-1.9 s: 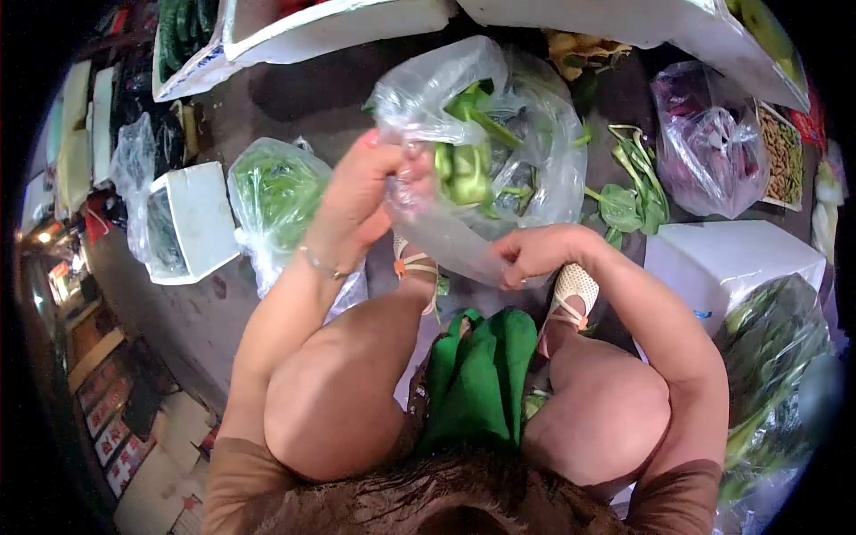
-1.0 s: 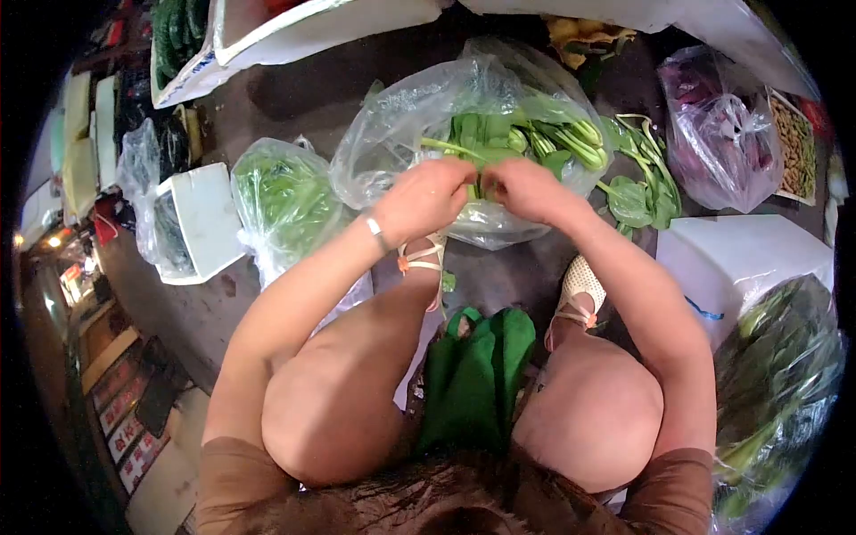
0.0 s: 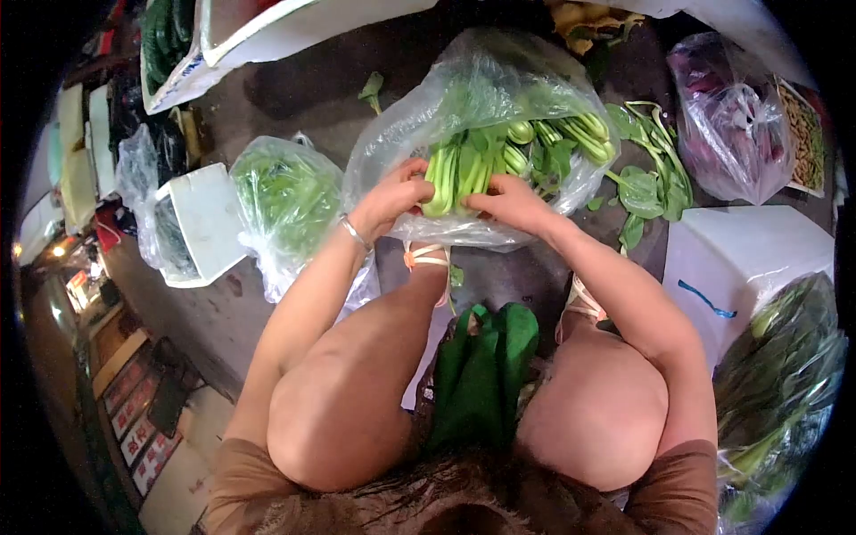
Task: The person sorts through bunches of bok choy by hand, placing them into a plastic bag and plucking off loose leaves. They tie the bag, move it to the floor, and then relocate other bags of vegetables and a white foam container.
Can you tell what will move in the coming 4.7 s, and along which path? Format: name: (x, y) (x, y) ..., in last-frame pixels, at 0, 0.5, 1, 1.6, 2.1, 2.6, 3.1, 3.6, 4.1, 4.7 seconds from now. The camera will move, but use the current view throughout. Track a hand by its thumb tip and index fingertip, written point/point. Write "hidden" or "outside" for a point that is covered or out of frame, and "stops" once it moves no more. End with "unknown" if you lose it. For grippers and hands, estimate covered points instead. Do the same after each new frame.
large bunch of bok choy: (461, 163) (434, 183) (423, 176) (412, 175) (418, 180) (418, 188) (405, 188) (433, 194) (439, 187) (442, 194)
left hand: (432, 194)/(441, 178) (452, 203)/(457, 190) (445, 188)/(446, 170) (431, 201)/(432, 180) (427, 202)/(442, 190) (432, 212)/(442, 203) (423, 207)/(439, 199) (427, 217)/(450, 194) (426, 208)/(442, 182) (432, 235)/(455, 193)
right hand: (467, 202)/(474, 199) (471, 207)/(487, 207) (487, 180)/(497, 177) (483, 203)/(489, 197) (467, 202)/(461, 197) (454, 212)/(455, 214) (476, 196)/(485, 195) (480, 219)/(489, 213) (488, 197)/(485, 196) (478, 202)/(475, 193)

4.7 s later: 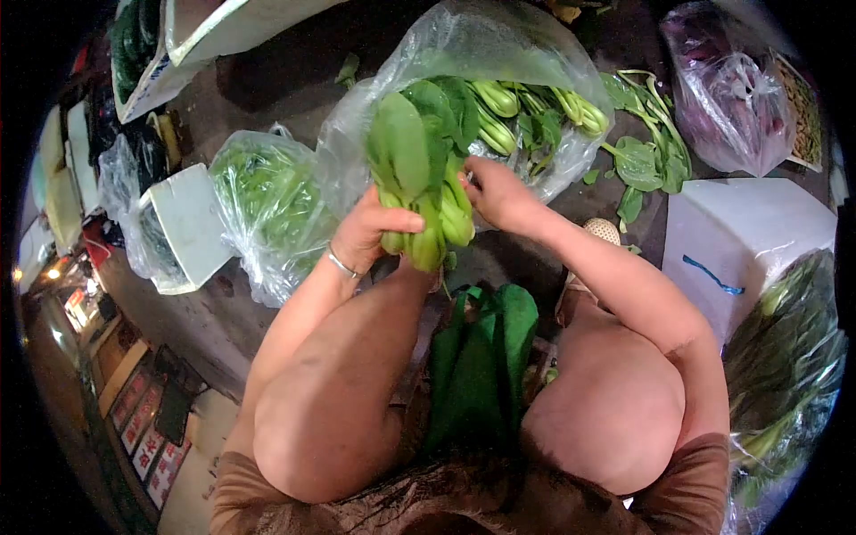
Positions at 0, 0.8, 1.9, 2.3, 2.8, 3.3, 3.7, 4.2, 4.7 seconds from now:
large bunch of bok choy: (420, 171) (407, 170) (420, 170) (458, 163) (769, 234) hidden hidden hidden hidden
clear plastic bag full of bok choy: (784, 366) (784, 366) (784, 366) (784, 366) (784, 366) (784, 366) (784, 366) (796, 387) (797, 413)
left hand: (418, 220)/(441, 172) (402, 196)/(423, 162) (408, 209)/(425, 169) (443, 217)/(457, 169) (599, 415)/(646, 229) unknown
right hand: (467, 181)/(463, 171) (474, 187)/(467, 175) (500, 158)/(476, 144) (516, 195)/(497, 152) (641, 465)/(730, 348) unknown

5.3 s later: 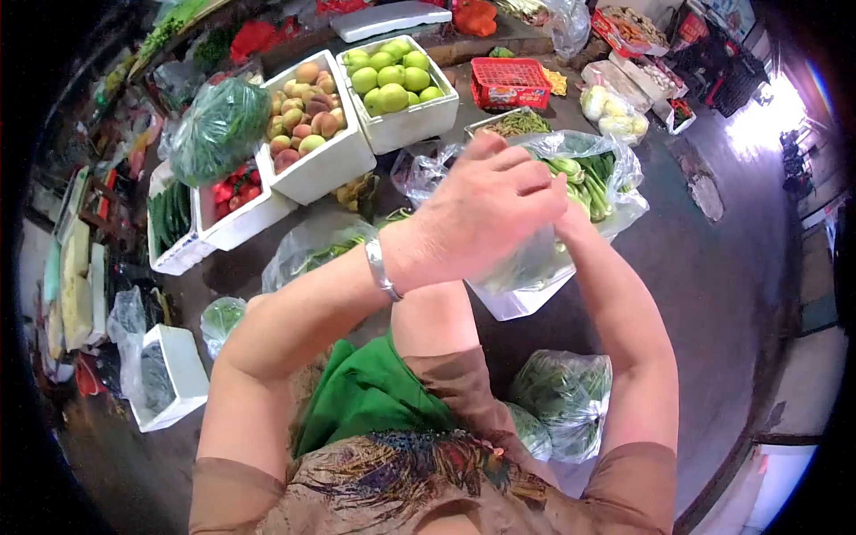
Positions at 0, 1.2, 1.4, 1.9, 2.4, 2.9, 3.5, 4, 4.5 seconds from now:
small bunch of bok choy: hidden hidden hidden (310, 258) (302, 267) (296, 272) (298, 263) (292, 248) (291, 246)
clear plastic bag full of bok choy: (548, 214) (496, 204) stops
left hand: (528, 219)/(548, 209) (314, 276)/(318, 267) (301, 220)/(289, 208) (317, 256)/(326, 260) (314, 267)/(316, 269) (307, 272)/(309, 274) (307, 263)/(309, 261) (299, 251)/(300, 248) (298, 251)/(300, 249)
right hand: (507, 204)/(506, 161) (361, 249)/(366, 239) (369, 242)/(371, 235) (320, 261)/(319, 266) (346, 244)/(348, 241) (339, 257)/(345, 253) (319, 263)/(319, 268) (336, 210)/(338, 210) (355, 235)/(355, 225)

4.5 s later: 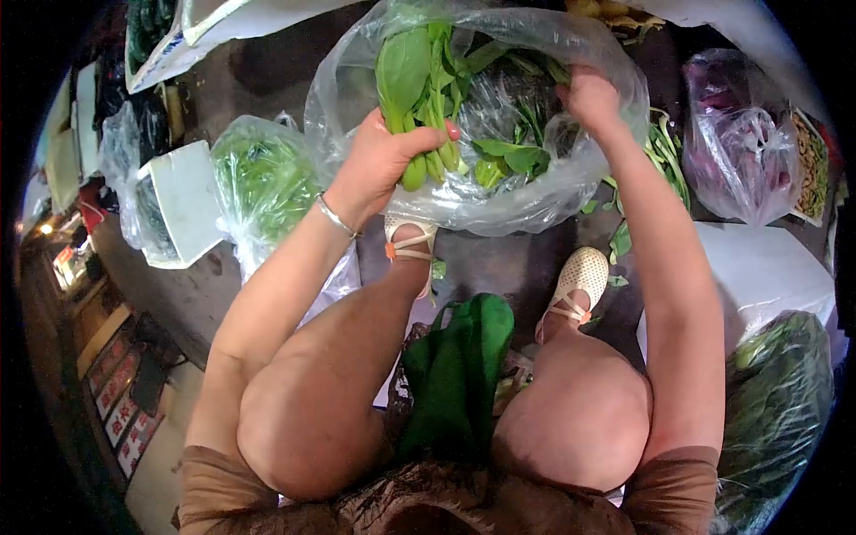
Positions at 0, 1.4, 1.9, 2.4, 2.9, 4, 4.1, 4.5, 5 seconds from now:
open clear plastic bag with loose greens: (475, 118) (485, 137) stops
small bunch of bok choy: (421, 100) (413, 98) (460, 130) (461, 142) (439, 148) (391, 196) (364, 362) outside hidden
left hand: (442, 131)/(445, 114) (435, 134)/(441, 117) (474, 151)/(478, 131) (458, 164)/(485, 147) (453, 182)/(468, 153) (391, 459)/(455, 301) outside/(496, 516) outside unknown
right hand: (562, 94)/(570, 73) (654, 145)/(621, 103) (495, 205)/(497, 140) (525, 163)/(514, 130) (501, 147)/(494, 126) (678, 376)/(675, 315) (643, 534)/(666, 485) unknown

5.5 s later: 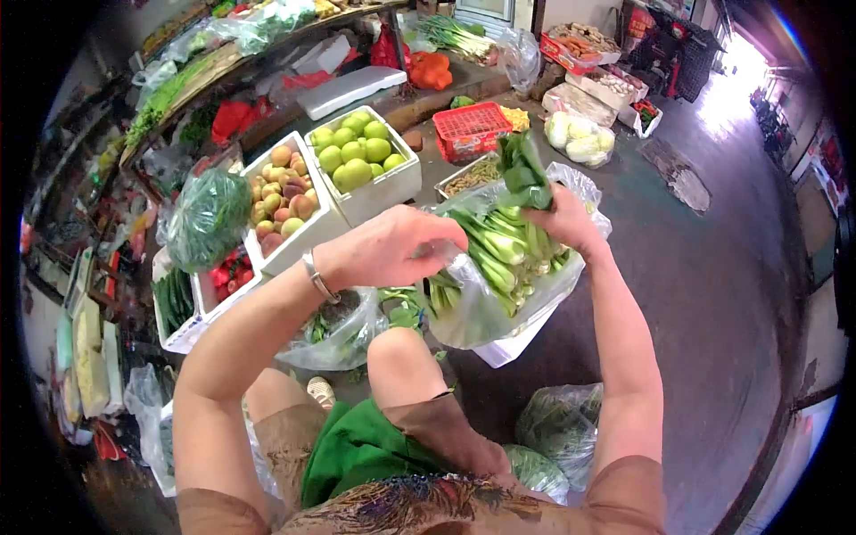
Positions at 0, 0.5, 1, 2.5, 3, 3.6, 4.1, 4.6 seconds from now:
small bunch of bok choy: (531, 198) (526, 213) (522, 204) (541, 219) (563, 221) hidden hidden hidden
clear plastic bag full of bok choy: (508, 261) (499, 256) (498, 244) (498, 244) (496, 255) (511, 265) (516, 256) (513, 272)
left hand: (432, 261)/(461, 244) (400, 243)/(400, 230) (473, 202)/(468, 194) (420, 293)/(439, 251) (394, 292)/(395, 277) (405, 212)/(427, 206) (501, 170)/(505, 148) (548, 249)/(542, 184)
right hand: (526, 214)/(528, 190) (531, 233)/(525, 201) (529, 221)/(523, 191) (516, 206)/(525, 192) (603, 243)/(606, 209) (595, 146)/(603, 153) (579, 127)/(582, 125) (522, 205)/(520, 189)

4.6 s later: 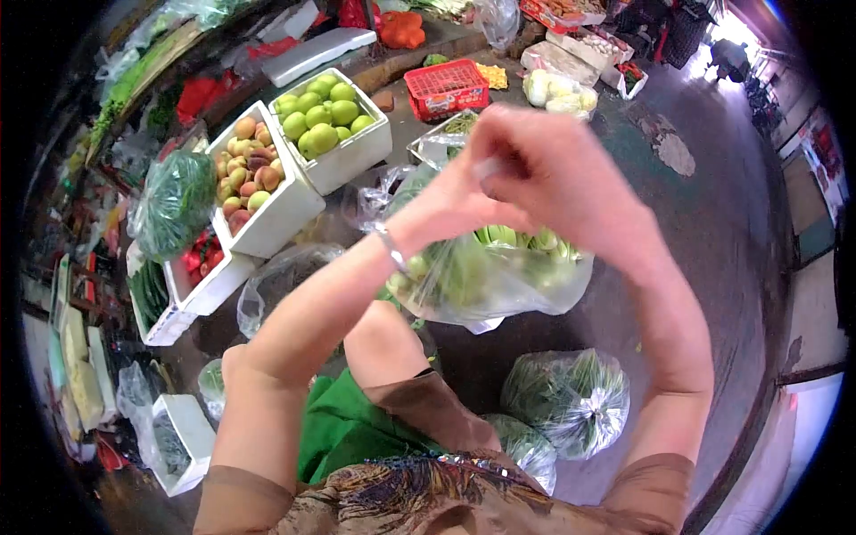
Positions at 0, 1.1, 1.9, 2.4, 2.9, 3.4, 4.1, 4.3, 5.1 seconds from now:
clear plastic bag full of bok choy: (488, 247) (485, 243) (485, 227) (472, 229) (479, 242) (480, 241) (491, 251) (493, 249) (484, 247)
left hand: (529, 218)/(521, 144) (501, 175)/(510, 162) (470, 280)/(444, 258) (501, 177)/(500, 205) (469, 228)/(464, 259) (492, 272)/(499, 222) (492, 217)/(499, 210) (488, 209)/(496, 204) (488, 205)/(485, 192)
right hand: (498, 169)/(495, 151) (508, 153)/(491, 162) (549, 165)/(540, 175) (563, 130)/(556, 143) (552, 163)/(549, 169) (567, 189)/(561, 174) (533, 199)/(532, 193) (530, 221)/(522, 207) (502, 132)/(492, 142)

